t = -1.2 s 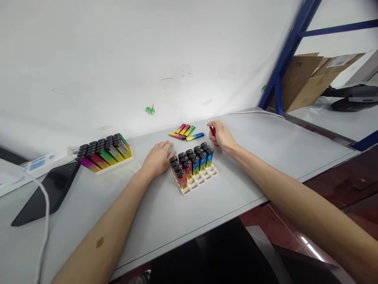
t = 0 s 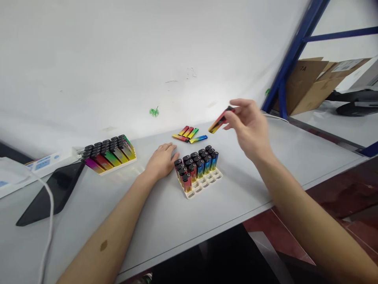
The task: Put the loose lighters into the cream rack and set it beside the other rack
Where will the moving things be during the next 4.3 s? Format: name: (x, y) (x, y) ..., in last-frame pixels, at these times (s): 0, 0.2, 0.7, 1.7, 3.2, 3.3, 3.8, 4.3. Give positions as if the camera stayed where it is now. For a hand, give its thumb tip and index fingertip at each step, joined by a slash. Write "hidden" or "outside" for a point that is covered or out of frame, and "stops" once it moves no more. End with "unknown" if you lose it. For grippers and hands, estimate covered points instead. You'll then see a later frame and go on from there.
red and yellow lighter: (221, 120) (213, 150) (197, 179) (195, 177) stops
blue and yellow lighter: (198, 139) (198, 139) (198, 139) (196, 137) (211, 125) (211, 125) (217, 130) (215, 132)
left hand: (178, 153)/(176, 146) (178, 152)/(176, 146) (178, 153)/(176, 146) (178, 153)/(176, 147) (177, 151)/(173, 142) (168, 143)/(156, 130) (170, 151)/(170, 147) (171, 151)/(170, 147)
right hand: (227, 112)/(228, 105) (219, 146)/(219, 134) (199, 180)/(193, 176) (206, 139)/(199, 132) (211, 124)/(208, 126) (213, 120)/(208, 127) (217, 123)/(216, 130) (215, 126)/(212, 132)

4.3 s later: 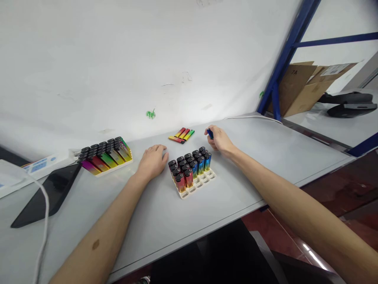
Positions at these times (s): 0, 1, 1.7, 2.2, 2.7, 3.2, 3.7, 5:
blue and yellow lighter: (210, 134) (206, 143) (219, 144) (197, 175) stops
green and yellow lighter: (189, 135) (189, 135) (189, 135) (189, 135) (189, 135) (198, 140) (204, 138) (202, 137)
right hand: (209, 128)/(207, 134) (201, 137)/(204, 139) (224, 136)/(225, 124) (198, 176)/(191, 170) (194, 131)/(191, 127) (196, 133)/(198, 136) (198, 140)/(204, 135) (195, 131)/(197, 132)

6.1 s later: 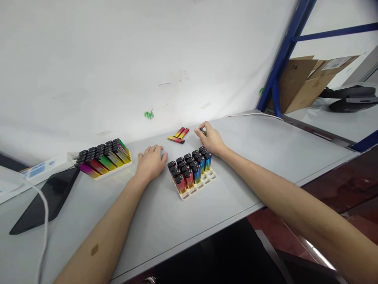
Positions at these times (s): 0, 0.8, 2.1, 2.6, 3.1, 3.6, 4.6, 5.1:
green and yellow lighter: (204, 131) hidden (200, 133) (220, 140) (204, 170) stops
red and yellow lighter: (176, 140) (176, 140) (176, 140) (176, 140) (176, 140) (176, 140) (209, 133) (216, 134)
right hand: (195, 130)/(198, 131) (198, 123)/(201, 136) (200, 126)/(196, 138) (223, 133)/(223, 127) (209, 168)/(205, 164) (209, 155)/(206, 154) (205, 124)/(207, 125) (213, 122)/(213, 134)

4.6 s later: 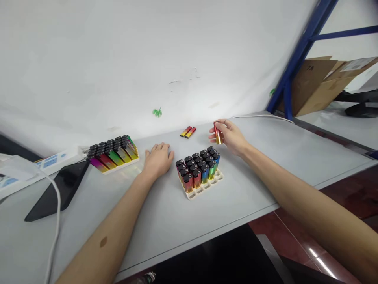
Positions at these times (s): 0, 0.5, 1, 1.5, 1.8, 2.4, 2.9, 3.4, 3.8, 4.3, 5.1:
red and yellow lighter: (217, 133) (224, 134) (221, 134) (222, 136) (220, 135) (221, 161) (220, 163) stops
right hand: (214, 123)/(215, 124) (221, 122)/(221, 134) (219, 125)/(219, 137) (222, 124)/(215, 133) (214, 129)/(219, 136) (222, 160)/(222, 154) (223, 166)/(223, 157) (223, 166)/(224, 155) (223, 164)/(224, 157) (223, 162)/(225, 153) (188, 140)/(196, 128)

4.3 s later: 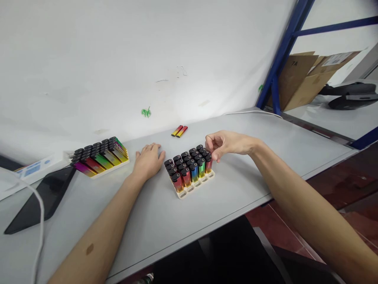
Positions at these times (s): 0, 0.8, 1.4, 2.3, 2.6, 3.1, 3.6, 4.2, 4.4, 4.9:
red and yellow lighter: (182, 131) (182, 131) (185, 133) (197, 131) (198, 132) (198, 134) (199, 131) (195, 179) (180, 190) (180, 189)
right hand: (211, 160)/(215, 150) (180, 140)/(188, 127) (179, 138)/(184, 134) (194, 123)/(193, 130) (196, 124)/(195, 131) (196, 126)/(194, 130) (197, 124)/(195, 131) (191, 178)/(192, 168) (177, 200)/(176, 192) (179, 184)/(179, 180)

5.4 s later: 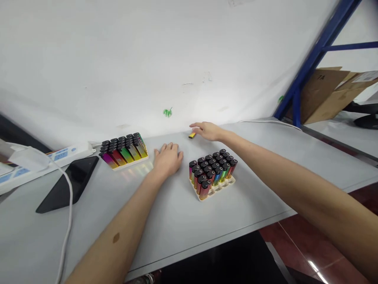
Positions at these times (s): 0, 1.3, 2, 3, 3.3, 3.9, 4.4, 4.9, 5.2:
red and yellow lighter: (193, 134) (228, 138) (231, 138) (231, 138) (225, 132) (237, 172) (214, 183) (213, 185) (214, 186)
right hand: (193, 130)/(190, 131) (227, 131)/(220, 135) (230, 127)/(227, 138) (231, 127)/(223, 135) (223, 131)/(219, 134) (232, 173)/(238, 157) (208, 194)/(214, 176) (203, 173)/(203, 176) (206, 164)/(208, 165)

